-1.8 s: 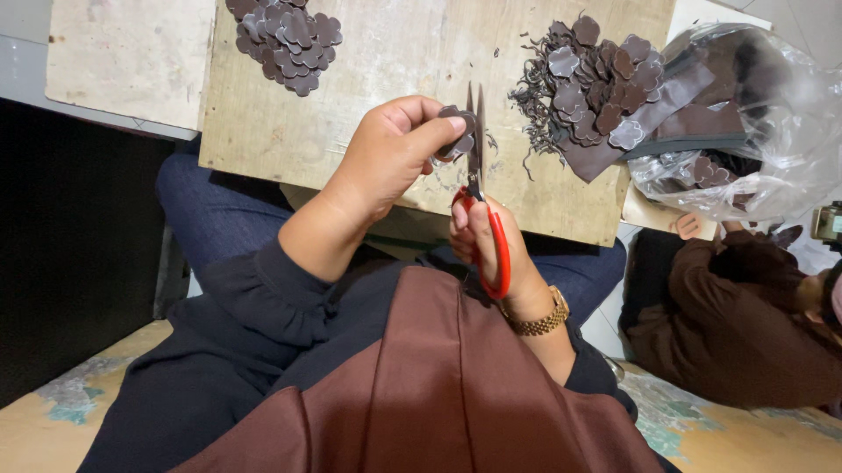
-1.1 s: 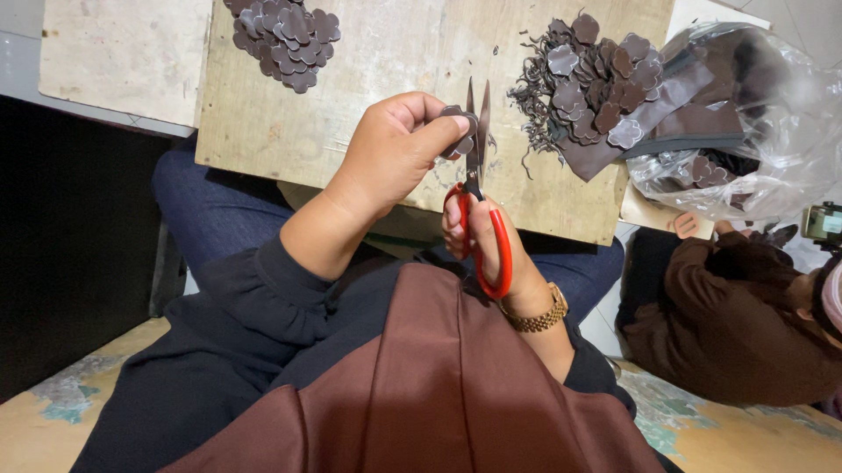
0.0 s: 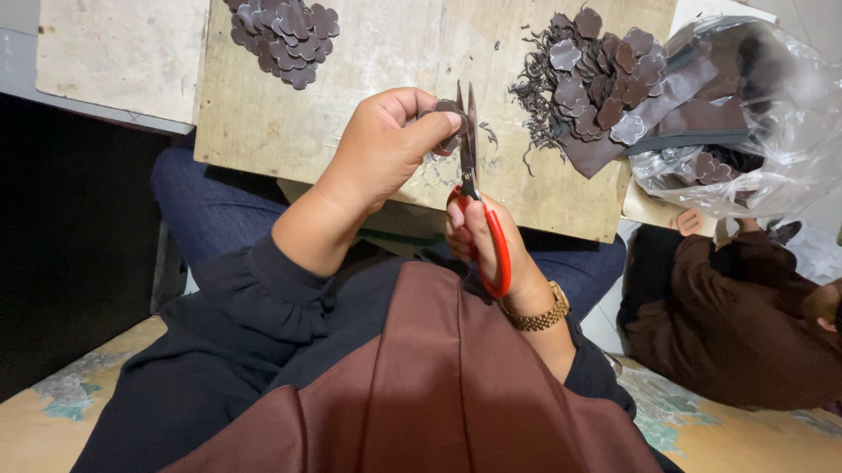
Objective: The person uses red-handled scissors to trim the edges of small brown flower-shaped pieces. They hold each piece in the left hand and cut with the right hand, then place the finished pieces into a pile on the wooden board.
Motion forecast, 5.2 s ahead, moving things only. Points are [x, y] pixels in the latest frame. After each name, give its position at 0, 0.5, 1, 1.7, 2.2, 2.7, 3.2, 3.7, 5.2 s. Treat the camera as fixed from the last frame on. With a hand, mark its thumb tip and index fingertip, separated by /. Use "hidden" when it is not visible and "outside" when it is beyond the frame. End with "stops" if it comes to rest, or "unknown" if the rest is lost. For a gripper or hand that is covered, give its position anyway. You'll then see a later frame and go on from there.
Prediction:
left hand: [454, 119]/[455, 122] [446, 119]/[445, 119] [458, 129]/[454, 121] [454, 124]/[450, 117] [449, 119]/[446, 110] [451, 131]/[445, 114] [451, 129]/[443, 110] [447, 125]/[441, 102] [452, 142]/[438, 116]
right hand: [474, 201]/[458, 226] [471, 202]/[457, 226] [472, 199]/[454, 223] [474, 197]/[455, 223] [471, 200]/[454, 225] [469, 201]/[451, 224] [472, 202]/[454, 224] [468, 202]/[452, 229] [468, 214]/[441, 226]

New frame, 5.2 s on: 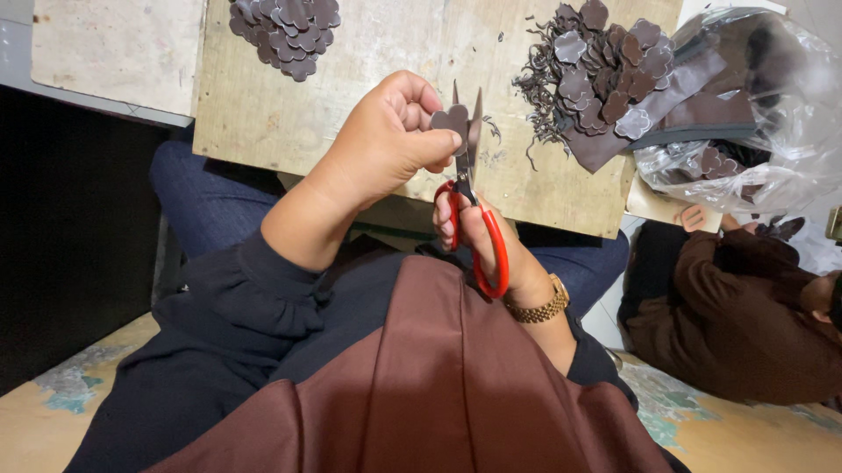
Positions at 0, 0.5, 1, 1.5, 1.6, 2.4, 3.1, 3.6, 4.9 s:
red-handled scissors: [464, 188] [465, 188] [467, 189] [467, 190] [469, 191] [471, 191] [470, 192] [472, 195] [482, 186]
small brown flower-shaped piece: [450, 129] [448, 128] [453, 135] [454, 136] [457, 136] [459, 139] [455, 141] [459, 143] [477, 143]
left hand: [454, 136]/[440, 109] [453, 135]/[441, 112] [457, 138]/[450, 133] [459, 138]/[449, 132] [459, 139]/[450, 132] [461, 144]/[454, 137] [458, 144]/[449, 137] [458, 146]/[454, 142] [474, 145]/[467, 145]
right hand: [470, 209]/[442, 220] [473, 207]/[450, 225] [474, 212]/[446, 224] [478, 213]/[444, 224] [482, 216]/[441, 223] [485, 219]/[441, 211] [480, 215]/[441, 198] [481, 213]/[442, 218] [491, 204]/[454, 216]

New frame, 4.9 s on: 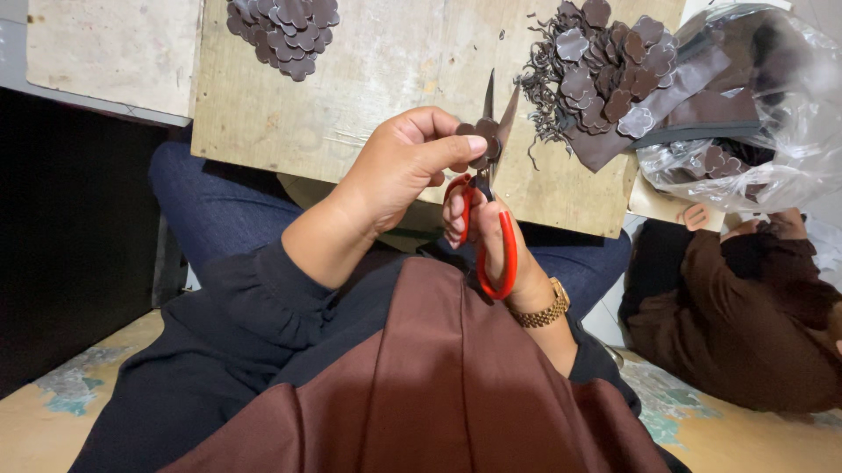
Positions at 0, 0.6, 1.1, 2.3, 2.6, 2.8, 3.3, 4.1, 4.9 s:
red-handled scissors: [483, 185] [484, 182] [481, 181] [471, 183] stops
small brown flower-shaped piece: [478, 142] [479, 138] [470, 135] [450, 125] [443, 123] [441, 121] [435, 119] [443, 122] [441, 111]
left hand: [475, 144]/[468, 144] [478, 137]/[469, 142] [468, 136]/[457, 136] [450, 119]/[439, 127] [445, 117]/[434, 125] [443, 114]/[433, 122] [439, 110]/[431, 119] [451, 128]/[453, 134] [444, 121]/[449, 130]
right hand: [492, 203]/[455, 215] [487, 196]/[461, 210] [483, 198]/[461, 216] [472, 197]/[456, 220] stops

